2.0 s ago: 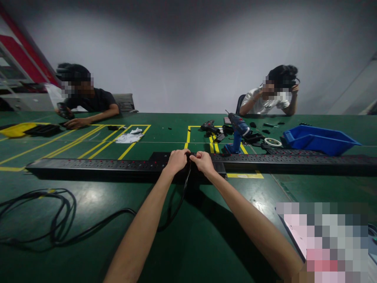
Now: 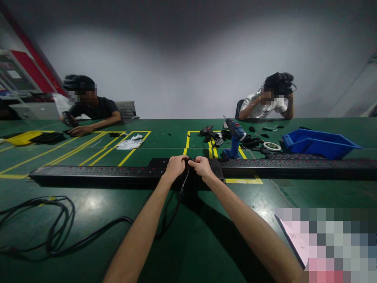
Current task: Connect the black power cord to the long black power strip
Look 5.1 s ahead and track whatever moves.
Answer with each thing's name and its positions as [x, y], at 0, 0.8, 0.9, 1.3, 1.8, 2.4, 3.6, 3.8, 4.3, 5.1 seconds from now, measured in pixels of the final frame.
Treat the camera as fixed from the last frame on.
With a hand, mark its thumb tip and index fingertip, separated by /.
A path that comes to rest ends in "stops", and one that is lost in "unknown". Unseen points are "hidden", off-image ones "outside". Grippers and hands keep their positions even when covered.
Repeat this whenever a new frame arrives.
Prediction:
black power cord with plug: [187, 163] [187, 162] [187, 162] [187, 163] [190, 163] [193, 161] [190, 189] stops
right hand: [189, 161]/[197, 163] [189, 159]/[198, 162] [189, 158]/[198, 162] [188, 161]/[197, 163] [192, 160]/[198, 159] [195, 155]/[194, 158] [190, 184]/[190, 186] [190, 185]/[191, 187] [205, 172]/[201, 170] [226, 154]/[228, 160]

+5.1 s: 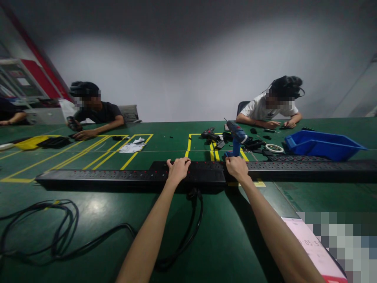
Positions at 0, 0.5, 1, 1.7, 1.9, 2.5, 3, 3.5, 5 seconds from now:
left hand: [189, 161]/[191, 161] [186, 160]/[187, 161] [180, 162]/[183, 162] [181, 162]/[185, 161] [183, 162]/[190, 160] stops
right hand: [227, 157]/[230, 163] [224, 157]/[226, 162] [220, 157]/[223, 163] [219, 159]/[221, 163] [220, 159]/[222, 163] [220, 159]/[222, 164] [221, 160]/[222, 164] [221, 159]/[222, 163] [195, 189]/[196, 180]

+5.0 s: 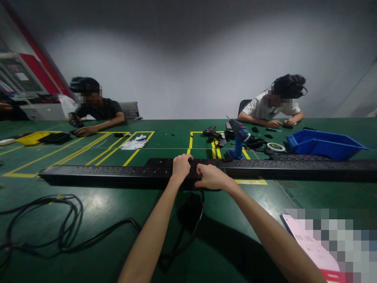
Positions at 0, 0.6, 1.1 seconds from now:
black power cord with plug: [197, 189] [194, 163] [192, 162]
right hand: [199, 186]/[199, 177] [194, 157]/[196, 156] [190, 157]/[195, 154]

